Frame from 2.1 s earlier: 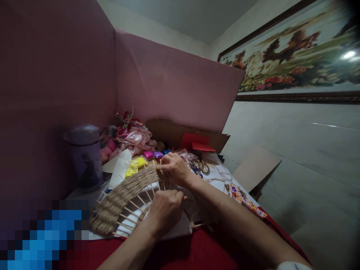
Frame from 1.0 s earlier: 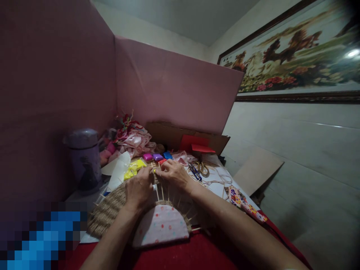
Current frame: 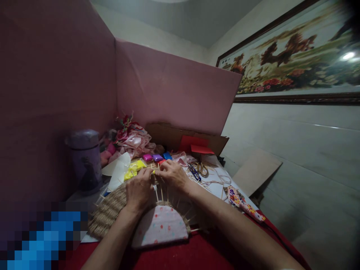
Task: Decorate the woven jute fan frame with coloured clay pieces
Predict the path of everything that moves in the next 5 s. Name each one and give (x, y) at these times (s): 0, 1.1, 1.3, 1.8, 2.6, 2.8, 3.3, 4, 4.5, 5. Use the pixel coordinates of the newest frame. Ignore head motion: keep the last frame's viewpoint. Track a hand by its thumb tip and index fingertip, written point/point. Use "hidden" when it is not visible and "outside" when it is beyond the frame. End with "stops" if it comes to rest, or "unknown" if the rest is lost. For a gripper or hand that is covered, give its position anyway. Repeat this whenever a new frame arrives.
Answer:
floral hot glue gun: (241, 202) (241, 202) (241, 202) (239, 198) (257, 180) (232, 170) (206, 171) (237, 181) (270, 181) (312, 190)
cardboard scrap with a skewer stuck to it: hidden hidden hidden hidden (237, 175) (211, 168) (187, 171) (222, 181) (222, 186) hidden
small yellow clay disc: (154, 173) (157, 171) (157, 169) (154, 167) (150, 163) (150, 166) (164, 169) (218, 181) hidden hidden
left hand: (150, 176)/(153, 172) (156, 174)/(156, 173) (158, 173)/(155, 171) (156, 170)/(154, 172) (150, 165)/(149, 163) (150, 166)/(150, 165) (164, 170)/(166, 171) (219, 182)/(221, 185) (223, 187)/(226, 194) unknown
right hand: (158, 177)/(155, 174) (226, 168)/(223, 173) (242, 186)/(238, 185) (242, 204)/(237, 195) (243, 186)/(246, 191) (220, 181)/(228, 184) (195, 185)/(201, 185) (231, 197)/(239, 203) (257, 187)/(256, 183) (285, 190)/(283, 189)

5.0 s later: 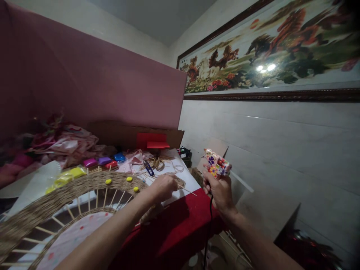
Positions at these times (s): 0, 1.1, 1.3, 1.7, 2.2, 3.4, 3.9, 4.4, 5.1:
floral hot glue gun: (217, 167) (89, 178) (82, 181) (89, 173) (87, 178) (88, 178) (88, 178) (90, 177) (93, 167)
small yellow clay disc: hidden (37, 176) (44, 175) hidden hidden hidden hidden hidden (61, 178)
yellow clay lump: hidden hidden (25, 191) (26, 191) hidden (33, 191) (33, 191) (35, 191) (45, 187)
right hand: (203, 170)/(203, 170) (84, 188)/(98, 192) (77, 192)/(93, 194) (83, 184)/(101, 185) (83, 189)/(98, 190) (83, 188)/(100, 190) (83, 188)/(101, 189) (86, 186)/(102, 188) (89, 172)/(97, 178)

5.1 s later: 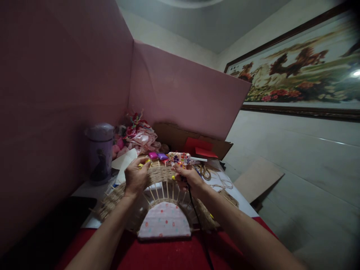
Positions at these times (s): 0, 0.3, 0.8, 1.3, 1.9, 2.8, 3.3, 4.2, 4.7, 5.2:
floral hot glue gun: (179, 160) (182, 160) (246, 169) (238, 204) (241, 207) stops
small yellow clay disc: (149, 161) (152, 163) (154, 162) (156, 162) (156, 164) (161, 165) (161, 164) (161, 167) (163, 169) (164, 167)
yellow clay lump: (141, 165) (142, 165) (145, 165) (146, 167) (146, 167) (150, 173) (152, 176) (153, 177) stops
left hand: (149, 161)/(149, 159) (153, 164)/(153, 162) (155, 163)/(153, 161) (156, 164)/(155, 161) (156, 165)/(156, 163) (163, 163)/(158, 166) (160, 160)/(160, 171) (162, 164)/(163, 170) (164, 164)/(162, 172) (165, 166)/(163, 173)
right hand: (175, 164)/(174, 169) (177, 164)/(176, 169) (238, 173)/(237, 175) (245, 213)/(237, 200) (185, 170)/(181, 172) (159, 168)/(159, 163) (161, 166)/(160, 165) (160, 169)/(161, 167) (161, 170)/(164, 168) (163, 170)/(163, 167)

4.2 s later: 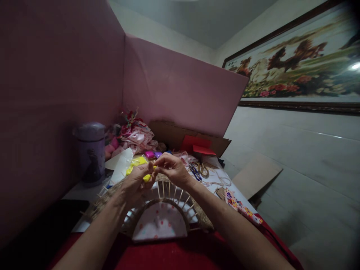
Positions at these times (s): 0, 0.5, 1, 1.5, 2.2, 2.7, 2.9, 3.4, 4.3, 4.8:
small yellow clay disc: (155, 167) (157, 168) (158, 167) (158, 167) (161, 162) (156, 167) stops
left hand: (156, 163)/(157, 169) (158, 164)/(157, 172) (159, 166)/(157, 173) (158, 163)/(157, 172) (152, 163)/(153, 162) (145, 169)/(148, 161) (143, 170)/(147, 159) (138, 170)/(143, 158) (151, 168)/(155, 158) (148, 168)/(155, 156)
right hand: (153, 169)/(155, 167) (155, 170)/(158, 168) (157, 170)/(158, 167) (155, 170)/(158, 167) (161, 164)/(162, 163) (159, 167)/(157, 167) (158, 168)/(156, 167) (156, 169)/(155, 168) (161, 171)/(155, 168) (161, 173)/(155, 168)

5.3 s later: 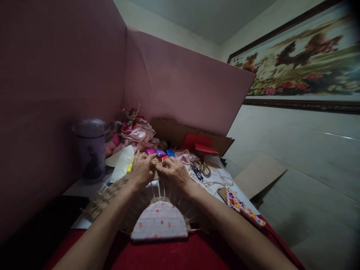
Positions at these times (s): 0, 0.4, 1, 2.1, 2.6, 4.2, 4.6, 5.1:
woven jute fan frame: (157, 193) (157, 193) (157, 193) (157, 193) (159, 191) (172, 185) stops
small yellow clay disc: (156, 167) (156, 167) hidden (169, 163) stops
yellow clay lump: hidden hidden hidden (129, 151) (135, 154) hidden (171, 177) (178, 186)
left hand: (151, 165)/(156, 155) (151, 166)/(157, 155) (151, 165)/(157, 156) (132, 154)/(131, 145) (142, 153)/(138, 152) unknown
right hand: (162, 172)/(156, 168) (160, 167)/(156, 162) (159, 169)/(155, 167) (220, 170)/(217, 163) (183, 187)/(179, 179) (163, 228)/(168, 208) (180, 192)/(179, 185) (182, 191)/(180, 191)

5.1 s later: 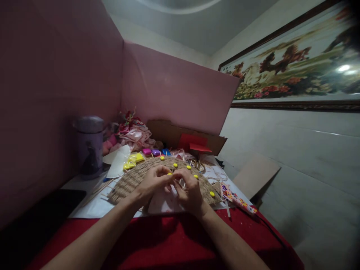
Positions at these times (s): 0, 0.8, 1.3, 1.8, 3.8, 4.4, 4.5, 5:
yellow clay lump: (170, 175) (170, 176) (163, 184) (167, 182) hidden hidden (171, 176) (171, 176)
left hand: (176, 176)/(172, 175) (173, 177)/(168, 177) (168, 188)/(164, 186) (166, 183)/(163, 180) (152, 155)/(151, 152) (175, 179)/(169, 187) (173, 177)/(169, 185) (172, 174)/(165, 184)
right hand: (174, 180)/(172, 180) (171, 181)/(171, 178) (164, 192)/(164, 192) (167, 187)/(166, 188) (165, 191)/(163, 190) (170, 183)/(171, 180) (170, 182)/(170, 177) (173, 181)/(171, 176)

